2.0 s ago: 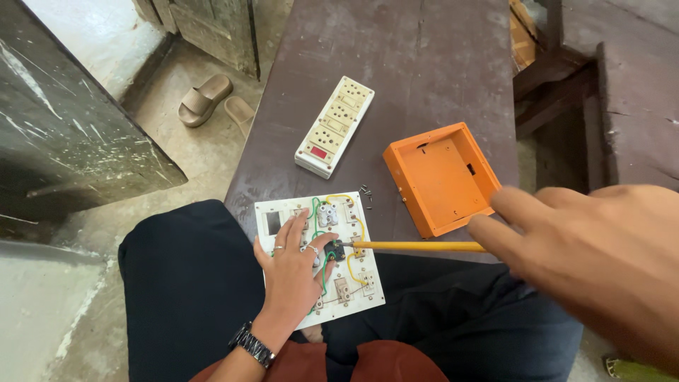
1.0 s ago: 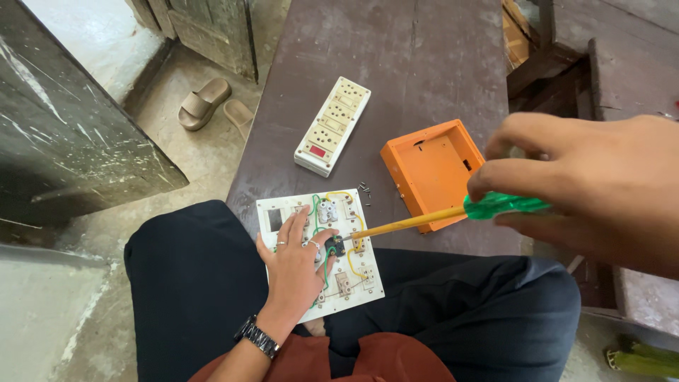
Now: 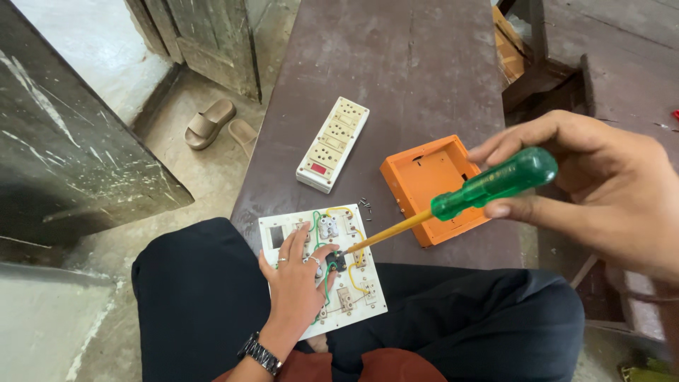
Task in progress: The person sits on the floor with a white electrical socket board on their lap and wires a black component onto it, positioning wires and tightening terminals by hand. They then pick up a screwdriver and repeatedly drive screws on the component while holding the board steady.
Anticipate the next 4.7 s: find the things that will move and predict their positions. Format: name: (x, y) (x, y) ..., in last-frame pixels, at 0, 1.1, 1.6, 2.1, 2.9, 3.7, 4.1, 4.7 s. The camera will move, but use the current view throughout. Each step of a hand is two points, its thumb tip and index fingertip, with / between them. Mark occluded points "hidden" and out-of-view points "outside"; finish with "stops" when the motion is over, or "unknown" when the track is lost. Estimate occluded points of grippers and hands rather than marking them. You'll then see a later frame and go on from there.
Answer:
green-handled screwdriver with yellow shaft: (440, 208) (443, 213) (441, 211) (432, 206) (426, 206) (432, 210) (429, 212) (448, 227)
right hand: (498, 198)/(491, 159) (491, 211)/(487, 170) (497, 211)/(490, 150) (465, 208)/(467, 156) (456, 206)/(471, 149) (463, 213)/(468, 175) (447, 213)/(466, 175) (474, 233)/(458, 201)

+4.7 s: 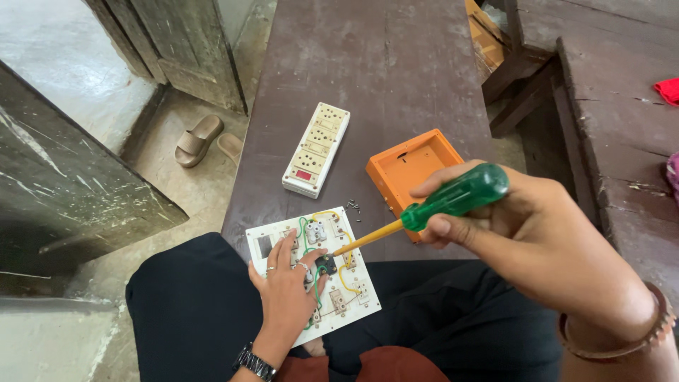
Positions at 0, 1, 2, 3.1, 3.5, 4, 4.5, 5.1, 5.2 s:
green-handled screwdriver with yellow shaft: (412, 219) (412, 211) (417, 210) (411, 210) (412, 210) (414, 197) (435, 198) (420, 214) (428, 216)
right hand: (436, 222)/(420, 192) (435, 216)/(441, 176) (451, 217)/(439, 170) (435, 211)/(434, 166) (437, 207)/(439, 176) (424, 185)/(440, 173) (459, 175)/(462, 166) (430, 197)/(444, 183) (444, 197)/(457, 182)

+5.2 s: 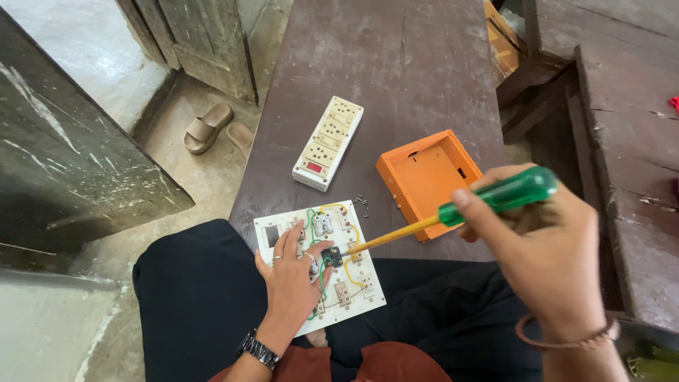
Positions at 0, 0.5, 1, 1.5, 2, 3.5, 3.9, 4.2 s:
green-handled screwdriver with yellow shaft: (443, 216) (521, 216) (494, 263) (475, 286) (391, 302) stops
left hand: (328, 271)/(330, 246) (327, 273)/(327, 245) (328, 276)/(320, 246) (320, 279)/(315, 247) (322, 278)/(316, 249) (324, 277)/(321, 249) (321, 279)/(315, 250) (318, 279)/(314, 253)
right hand: (464, 198)/(478, 184) (568, 214)/(574, 210) (564, 277)/(558, 273) (516, 330)/(525, 309) (390, 367)/(396, 352) (389, 237)/(391, 234) (391, 224)/(392, 222) (351, 228)/(349, 220)

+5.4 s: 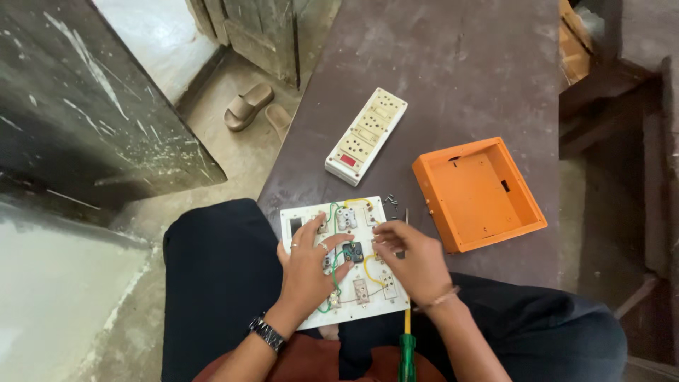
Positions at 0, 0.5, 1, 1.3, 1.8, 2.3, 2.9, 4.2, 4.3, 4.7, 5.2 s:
right hand: (376, 245)/(377, 229) (360, 246)/(357, 221) (358, 246)/(352, 216) (358, 246)/(344, 215) (353, 245)/(342, 220) (354, 248)/(356, 230) (354, 247)/(360, 243) (353, 248)/(360, 247) (352, 247)/(363, 248) (354, 249)/(356, 244) (358, 251)/(358, 244)

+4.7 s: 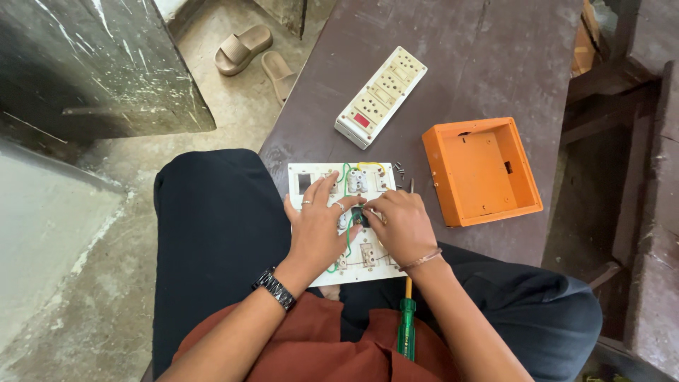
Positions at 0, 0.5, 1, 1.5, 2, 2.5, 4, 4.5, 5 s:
green-handled screwdriver with yellow shaft: (408, 286) (408, 286) (408, 286) (408, 286) (408, 286) (408, 286) (536, 274) (551, 254) (546, 251)
right hand: (368, 214)/(369, 209) (371, 216)/(372, 209) (371, 216)/(373, 209) (367, 212)/(370, 209) (383, 203)/(392, 193) (488, 156)/(495, 150) (479, 230)/(473, 217) (443, 224)/(433, 221) (441, 222)/(433, 221)

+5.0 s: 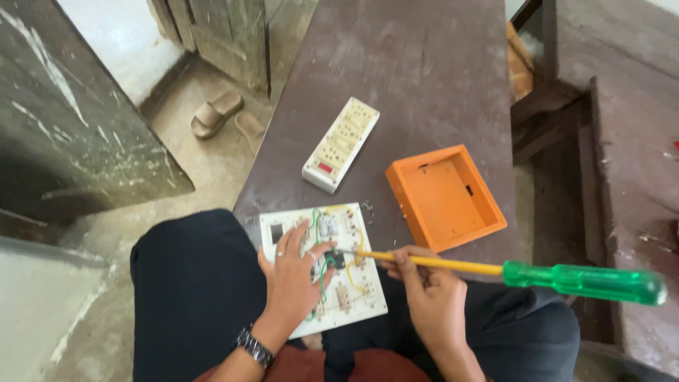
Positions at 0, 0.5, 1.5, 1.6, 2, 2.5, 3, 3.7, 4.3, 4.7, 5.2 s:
green-handled screwdriver with yellow shaft: (496, 271) (496, 271) (483, 249) (489, 260) (479, 255) (481, 219) (481, 219) (468, 221) (466, 217) (478, 232) (450, 220)
right hand: (402, 255)/(396, 254) (397, 255)/(394, 255) (392, 254)/(389, 246) (394, 260)/(390, 249) (393, 260)/(387, 250) (394, 240)/(395, 239) (389, 241)/(389, 235) (387, 246)/(383, 242) (384, 240)/(386, 241) (395, 247)/(388, 240) (374, 241)/(382, 248)

